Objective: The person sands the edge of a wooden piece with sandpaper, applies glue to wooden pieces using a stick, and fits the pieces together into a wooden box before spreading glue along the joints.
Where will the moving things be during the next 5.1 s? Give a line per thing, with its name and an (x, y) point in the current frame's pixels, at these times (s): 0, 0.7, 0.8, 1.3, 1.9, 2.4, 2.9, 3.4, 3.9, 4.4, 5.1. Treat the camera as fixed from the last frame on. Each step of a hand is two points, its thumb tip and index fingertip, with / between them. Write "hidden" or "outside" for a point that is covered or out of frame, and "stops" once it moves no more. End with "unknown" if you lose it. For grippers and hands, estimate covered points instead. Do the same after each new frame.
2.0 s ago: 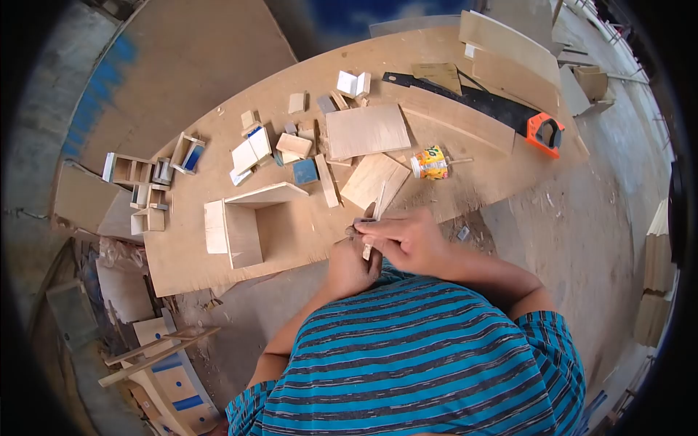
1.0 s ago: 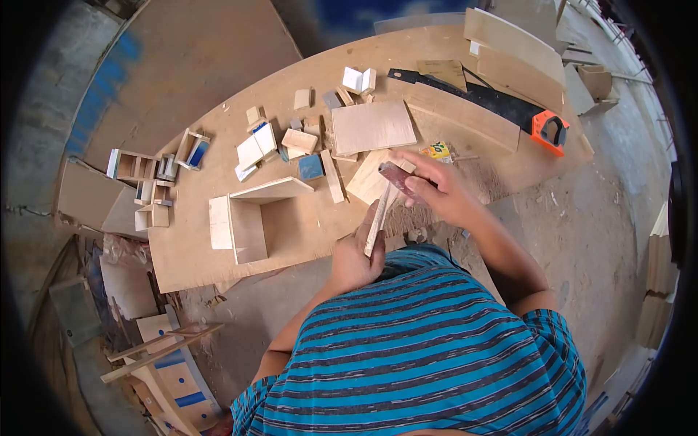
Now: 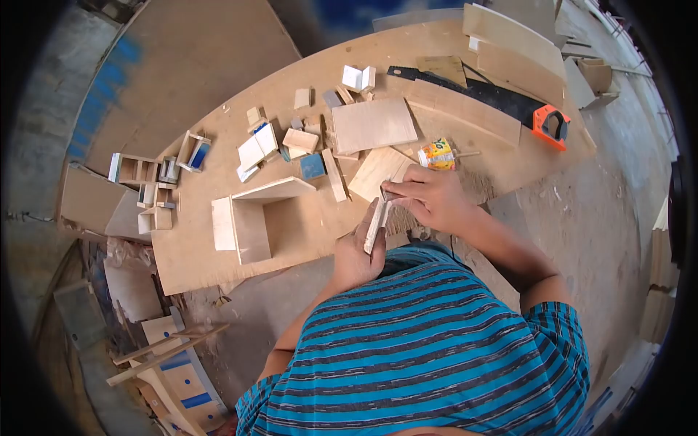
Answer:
folded reddish-brown sandpaper: (390, 193) (381, 219) (388, 205) hidden hidden hidden hidden hidden hidden (497, 169) (497, 169)
thin wooden glue stick: (464, 154) (464, 154) (464, 154) (464, 154) (464, 154) (464, 154) (465, 154) (491, 152) (489, 138) (422, 170) (414, 168)
yellow glue pouch: (436, 156) (436, 156) (436, 156) (436, 156) (436, 156) (436, 156) (436, 156) (472, 152) (467, 154) stops
left hand: (380, 234)/(375, 204) (382, 233)/(379, 198) (383, 234)/(378, 199) (372, 228)/(358, 192) (362, 213)/(350, 190) (361, 206)/(349, 185) (364, 208)/(354, 180) (374, 216)/(367, 186) (378, 219)/(372, 189) (374, 222)/(368, 190) (372, 221)/(365, 190)
right hand: (403, 212)/(381, 196) (394, 219)/(383, 207) (397, 215)/(381, 205) (460, 152)/(457, 141) (491, 155)/(496, 148) (480, 163)/(476, 143) (475, 158)/(470, 149) (499, 153)/(498, 147) (501, 130)/(498, 128) (447, 164)/(436, 161) (436, 165)/(427, 161)

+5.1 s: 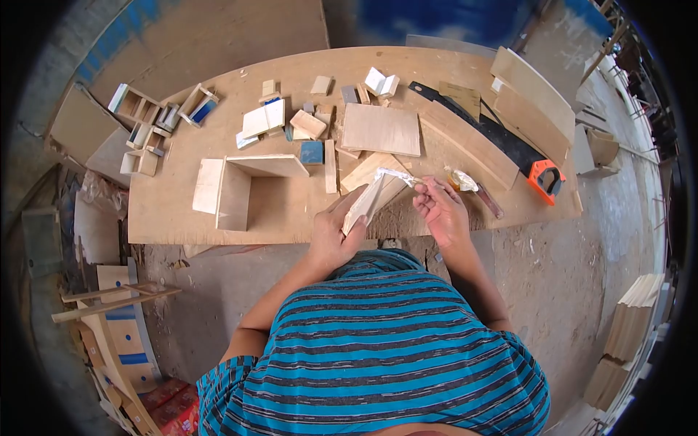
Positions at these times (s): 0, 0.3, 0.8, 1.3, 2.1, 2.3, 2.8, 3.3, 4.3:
thin wooden glue stick: (412, 180) (418, 181) (422, 183) (425, 183) (401, 214) (400, 214) (390, 202) (374, 199) (367, 207)
left hand: (362, 218)/(363, 187) (364, 222)/(366, 191) (366, 225)/(370, 195) (368, 229)/(371, 200) (364, 225)/(368, 193) (363, 224)/(367, 193) (364, 226)/(371, 198) (364, 222)/(370, 191) (362, 221)/(364, 191)
right hand: (434, 183)/(426, 177) (442, 183)/(432, 179) (444, 186)/(435, 183) (449, 184)/(438, 183) (428, 215)/(418, 208) (426, 213)/(416, 206) (413, 206)/(403, 198) (401, 206)/(387, 198) (391, 230)/(380, 218)

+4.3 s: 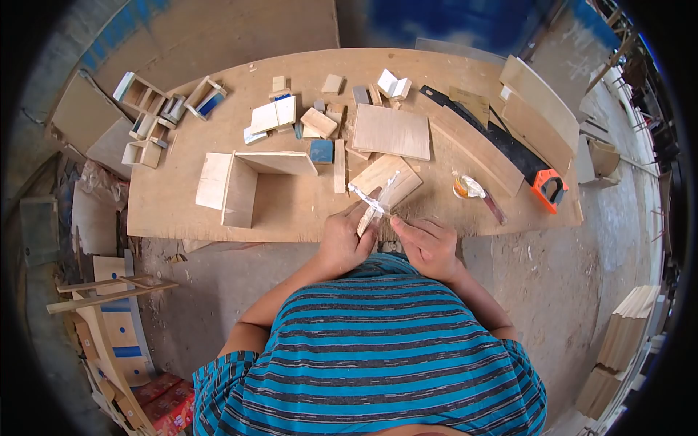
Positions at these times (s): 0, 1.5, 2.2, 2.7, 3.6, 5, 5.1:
thin wooden glue stick: (381, 209) (402, 215) (421, 207) (418, 208) (484, 189) (491, 190) (489, 193)
right hand: (403, 233)/(394, 220) (419, 214)/(407, 211) (444, 213)/(432, 206) (436, 211)/(426, 204) (490, 202)/(488, 193) (503, 196)/(500, 187) (506, 199)/(501, 191)

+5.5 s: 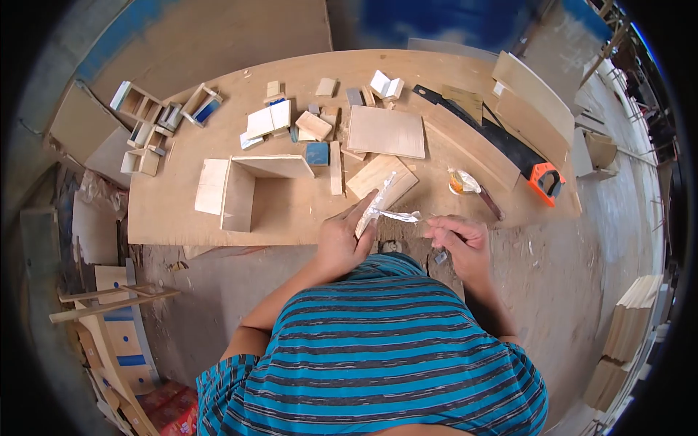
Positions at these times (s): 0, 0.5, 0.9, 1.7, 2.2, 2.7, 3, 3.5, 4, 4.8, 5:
thin wooden glue stick: (419, 219) (407, 229) (413, 225) (406, 223) (416, 202) (423, 197) (481, 186) (478, 187) (473, 185) (483, 189) (482, 190)
right hand: (436, 231)/(428, 221) (422, 244)/(415, 235) (432, 237)/(427, 227) (427, 231)/(419, 223) (438, 201)/(427, 198) (441, 198)/(433, 193) (496, 193)/(493, 188) (479, 198)/(477, 189) (480, 190)/(478, 188) (484, 186)/(483, 183) (481, 191)/(480, 189)

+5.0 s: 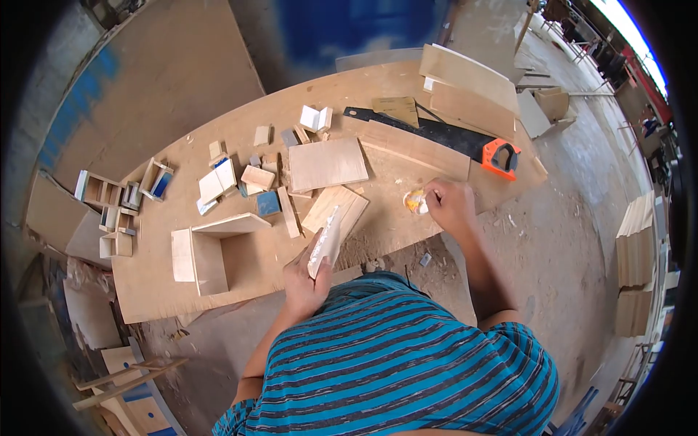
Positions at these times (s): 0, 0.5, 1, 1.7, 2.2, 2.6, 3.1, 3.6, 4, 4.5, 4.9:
thin wooden glue stick: (430, 193) (437, 187) (432, 180) (425, 169) (422, 172) (420, 173) (416, 181) (408, 175) (417, 169) (372, 204) (363, 214)
yellow glue pouch: (417, 201) (424, 199) (414, 189) (409, 177) (411, 180) (410, 176) (399, 186) (400, 195) (398, 186) (391, 188) (391, 188)
right hand: (429, 194)/(427, 192) (435, 188)/(434, 187) (431, 179)/(429, 177) (420, 172)/(417, 170) (422, 172)/(421, 170) (418, 173)/(419, 170) (415, 178)/(415, 174) (406, 174)/(412, 178) (422, 159)/(421, 163) (396, 184)/(386, 189) (383, 197)/(376, 201)

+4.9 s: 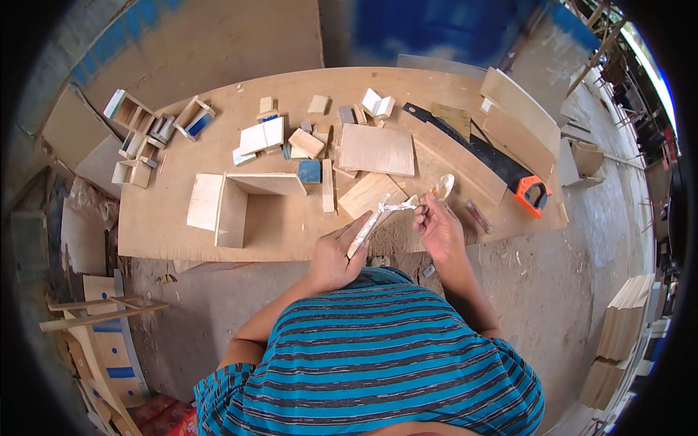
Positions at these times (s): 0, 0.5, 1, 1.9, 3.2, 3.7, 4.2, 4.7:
square plywood panel: (369, 226) (368, 225) (367, 224) (368, 223) (357, 221) (346, 221) (380, 201) (294, 233)
thin wooden glue stick: (412, 206) (403, 217) (406, 226) (414, 223) (454, 183) (447, 187) stops
left hand: (365, 244)/(368, 214) (364, 244)/(367, 213) (362, 244)/(366, 210) (361, 242)/(366, 211) (352, 233)/(354, 217) (322, 208)/(333, 200) (309, 250)/(325, 229) (215, 260)/(206, 244)
right hand: (432, 196)/(424, 199) (422, 209)/(411, 211) (424, 226)/(416, 225) (425, 231)/(421, 227) (456, 180)/(460, 179) (395, 254)/(383, 224) (372, 224)/(370, 211) (312, 247)/(310, 238)

